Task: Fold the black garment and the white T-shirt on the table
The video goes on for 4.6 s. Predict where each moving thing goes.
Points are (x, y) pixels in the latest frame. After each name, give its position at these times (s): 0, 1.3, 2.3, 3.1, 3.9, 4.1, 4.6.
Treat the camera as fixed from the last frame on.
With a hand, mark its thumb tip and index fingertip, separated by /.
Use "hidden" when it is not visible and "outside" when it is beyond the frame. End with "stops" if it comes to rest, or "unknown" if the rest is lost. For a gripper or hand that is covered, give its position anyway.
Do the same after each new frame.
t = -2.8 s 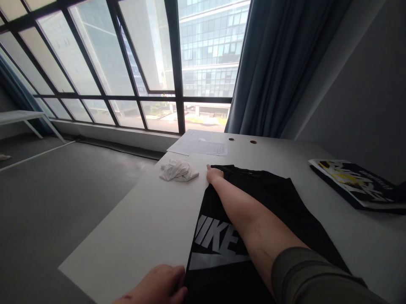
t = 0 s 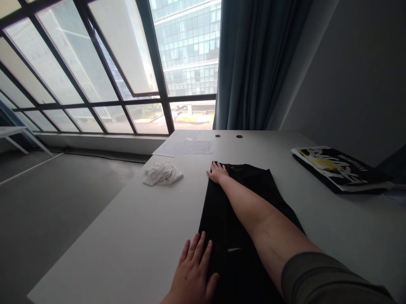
black Nike garment: (236, 230) (245, 236) (241, 232) (226, 228) (233, 235) (233, 239) (239, 251)
left hand: (211, 273)/(213, 240) outside outside outside/(226, 292) outside/(239, 303) outside outside
right hand: (207, 170)/(210, 163) (281, 192)/(273, 186) (269, 176)/(265, 172) (226, 174)/(229, 168) outside outside outside

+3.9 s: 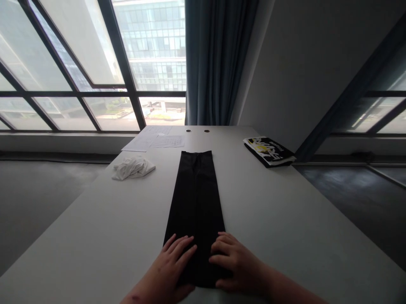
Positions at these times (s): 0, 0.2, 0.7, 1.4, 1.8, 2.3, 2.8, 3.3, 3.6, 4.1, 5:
black Nike garment: (197, 205) (196, 208) (199, 213) (199, 208) (199, 209) (200, 209) (202, 219) (202, 210) (201, 208) (202, 210) (208, 223)
left hand: (187, 284)/(199, 248) (186, 281)/(200, 256) (188, 285)/(204, 278) (194, 267)/(205, 267) (199, 270)/(205, 264) (165, 266)/(183, 252) (163, 283)/(184, 270) (178, 224)/(180, 221) (177, 227)/(178, 214) (173, 256)/(175, 234) (187, 282)/(193, 253)
right hand: (215, 288)/(207, 263) (221, 286)/(219, 275) (238, 292)/(230, 288) (239, 259)/(222, 255) (237, 264)/(217, 249) (240, 268)/(224, 261) (239, 275)/(229, 272) (228, 222)/(224, 216) (228, 231)/(224, 220) (237, 262)/(228, 249) (249, 266)/(239, 259)

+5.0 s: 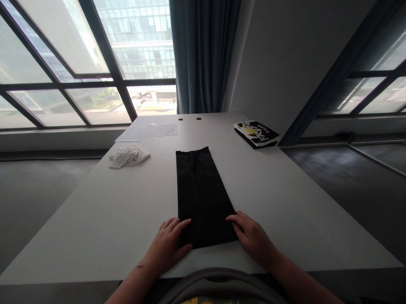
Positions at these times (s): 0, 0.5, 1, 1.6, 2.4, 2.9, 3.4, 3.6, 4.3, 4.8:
black Nike garment: (200, 196) (203, 196) (202, 193) (201, 193) (200, 193) (200, 204) (201, 205) (202, 206) (201, 202) (203, 213)
left hand: (184, 241)/(188, 219) (183, 222)/(185, 205) (181, 212)/(181, 211) (180, 208)/(181, 208) (188, 217)/(189, 200) (182, 226)/(187, 210) (184, 173)/(184, 165) (187, 162)/(185, 157) (183, 157)/(183, 146) (181, 190)/(186, 187)
right hand: (234, 223)/(226, 220) (233, 218)/(226, 209) (196, 211)/(191, 206) (195, 208)/(197, 206) (211, 223)/(205, 206) (219, 239)/(209, 220) (217, 182)/(214, 173) (211, 167)/(209, 160) (212, 158)/(211, 151) (225, 184)/(223, 187)

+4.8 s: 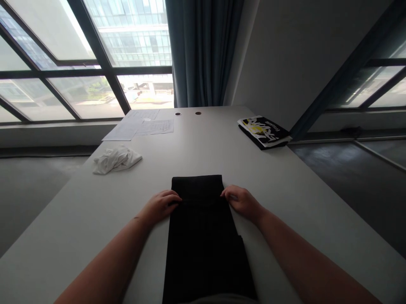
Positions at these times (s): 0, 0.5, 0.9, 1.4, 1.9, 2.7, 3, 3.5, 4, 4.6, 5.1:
black Nike garment: (203, 236) (203, 232) (206, 229) (207, 228) (208, 229) (205, 220) (204, 222) (205, 209) (206, 215) (213, 236) (213, 228)
left hand: (176, 205)/(182, 202) (176, 194)/(180, 182) (183, 193)/(182, 177) (187, 199)/(183, 183) (197, 186)/(196, 174) (175, 197)/(176, 185) (174, 255)/(177, 236) (169, 249)/(186, 236) (172, 245)/(181, 238) (184, 212)/(185, 210) (185, 202)/(185, 200)
right hand: (229, 198)/(227, 202) (220, 192)/(214, 182) (215, 185)/(215, 173) (224, 183)/(220, 179) (208, 182)/(206, 171) (227, 194)/(221, 187) (238, 274)/(228, 255) (243, 245)/(222, 236) (242, 249)/(233, 243) (241, 211)/(241, 218) (240, 204)/(238, 205)

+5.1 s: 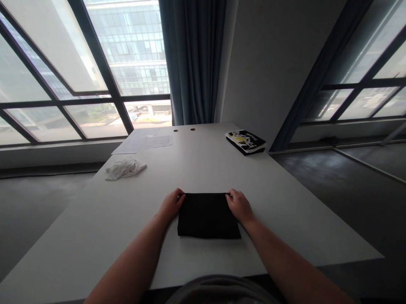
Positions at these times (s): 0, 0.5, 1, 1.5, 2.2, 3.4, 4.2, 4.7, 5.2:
black Nike garment: (207, 215) (208, 214) (206, 214) (207, 214) (205, 232) (199, 227) (222, 195) (231, 131) (241, 135)
left hand: (184, 196)/(184, 195) (187, 195)/(189, 194) (198, 203)/(198, 193) (195, 202)/(194, 194) (201, 213)/(203, 201) (193, 201)/(191, 204) (198, 208)/(200, 205) (199, 207)/(203, 208) (198, 204)/(201, 206)
right hand: (228, 195)/(226, 196) (226, 192)/(224, 191) (211, 207)/(210, 194) (219, 202)/(218, 191) (215, 202)/(211, 195) (214, 211)/(207, 195) (228, 180)/(214, 175) (231, 118)/(229, 116) (250, 140)/(252, 131)

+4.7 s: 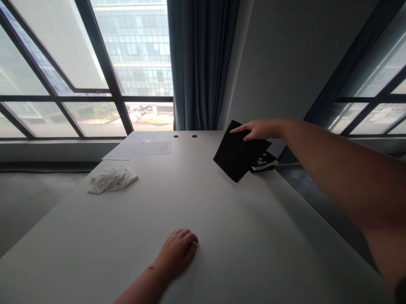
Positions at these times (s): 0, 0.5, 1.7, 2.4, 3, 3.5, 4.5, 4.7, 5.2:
black Nike garment: (240, 152) (249, 151) (253, 152) stops
white T-shirt: (112, 180) (112, 180) (112, 180) (113, 177) (179, 184) (195, 203) (197, 224) (193, 209) (210, 210)
left hand: (193, 244)/(198, 245) (192, 239)/(196, 242) (192, 223)/(195, 224) (129, 181)/(119, 177) (177, 201)/(178, 196) (178, 212)/(177, 208) (190, 230)/(189, 208) (173, 214)/(176, 203) (178, 212)/(180, 210)
right hand: (240, 132)/(236, 129) (258, 155)/(261, 146) (229, 198)/(234, 189) (198, 230)/(198, 211) (209, 212)/(205, 200) (207, 217)/(201, 211) (217, 205)/(215, 209) (234, 197)/(235, 199) (252, 191)/(252, 192)

